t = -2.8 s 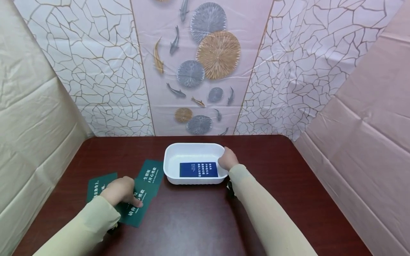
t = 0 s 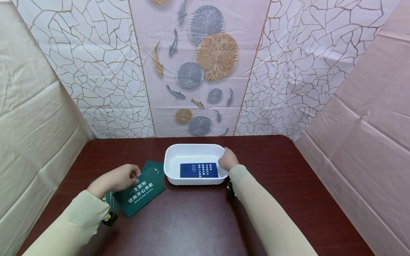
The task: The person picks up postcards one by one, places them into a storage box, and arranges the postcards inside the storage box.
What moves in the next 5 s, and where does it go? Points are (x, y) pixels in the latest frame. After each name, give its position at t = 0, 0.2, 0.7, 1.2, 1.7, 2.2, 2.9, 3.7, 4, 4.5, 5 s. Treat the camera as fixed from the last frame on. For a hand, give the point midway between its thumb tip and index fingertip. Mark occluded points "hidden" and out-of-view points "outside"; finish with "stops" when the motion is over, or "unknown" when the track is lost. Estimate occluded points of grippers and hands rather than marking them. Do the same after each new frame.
green postcard with short white text: (139, 192) (141, 189) (141, 182) (150, 173) (169, 157) (186, 146) (195, 153) (194, 163) (196, 164) (198, 167) (197, 168)
left hand: (144, 179) (146, 176) (146, 168) (154, 160) (168, 148) (182, 139) (196, 146) (196, 154) (197, 159) (197, 160) (198, 163)

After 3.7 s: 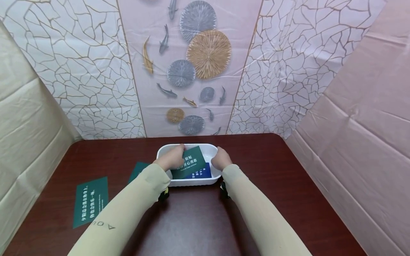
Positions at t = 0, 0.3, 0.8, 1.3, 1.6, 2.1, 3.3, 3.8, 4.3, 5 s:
green postcard with short white text: (187, 163) (188, 164) (190, 167) (190, 168) stops
left hand: (189, 154) (190, 159) (190, 160) (191, 163) (193, 165) (192, 168) (191, 169) (190, 167) (172, 153) (147, 163)

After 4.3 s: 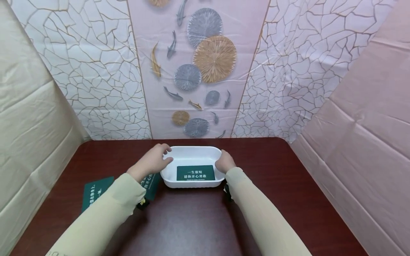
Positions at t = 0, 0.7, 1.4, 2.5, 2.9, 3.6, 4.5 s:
left hand: (177, 155) (152, 164) (150, 177) (152, 179) (152, 179) (147, 174) (149, 175)

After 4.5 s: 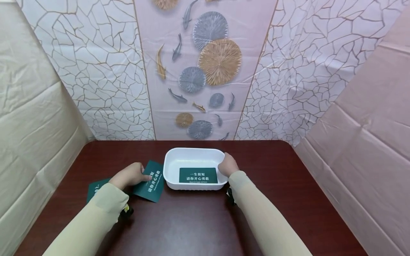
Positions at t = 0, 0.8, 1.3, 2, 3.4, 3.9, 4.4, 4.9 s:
green postcard with short white text: (149, 181) (146, 178) (141, 165) (145, 144) (191, 152) (191, 158) (191, 163) (191, 162)
left hand: (152, 177) (148, 166) (140, 153) (143, 136) (190, 146) (192, 151) (193, 156) (189, 157)

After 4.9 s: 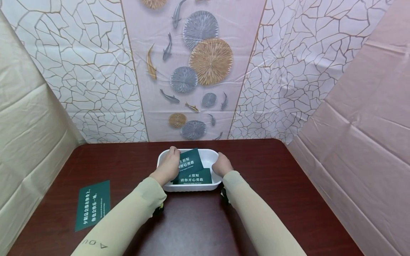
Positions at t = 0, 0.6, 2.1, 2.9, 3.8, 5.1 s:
green postcard with short white text: (185, 163) (188, 165) (193, 176) stops
left hand: (183, 157) (187, 157) (191, 173) (192, 174) (152, 161) (101, 190)

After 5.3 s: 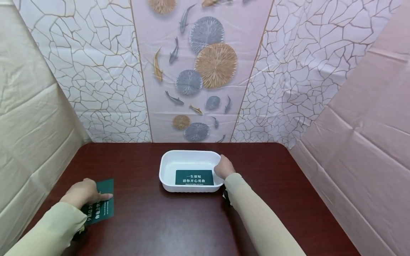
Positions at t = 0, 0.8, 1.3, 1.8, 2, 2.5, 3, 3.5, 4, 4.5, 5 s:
green postcard with long white text: (97, 203) (105, 199) (107, 199) (108, 198) (108, 198) (108, 199) (108, 198) (111, 197) (113, 189) (121, 172) (139, 148)
left hand: (106, 189) (113, 193) (117, 194) (117, 195) (116, 195) (112, 190) (112, 188) (114, 184) (119, 173) (127, 158) (137, 137)

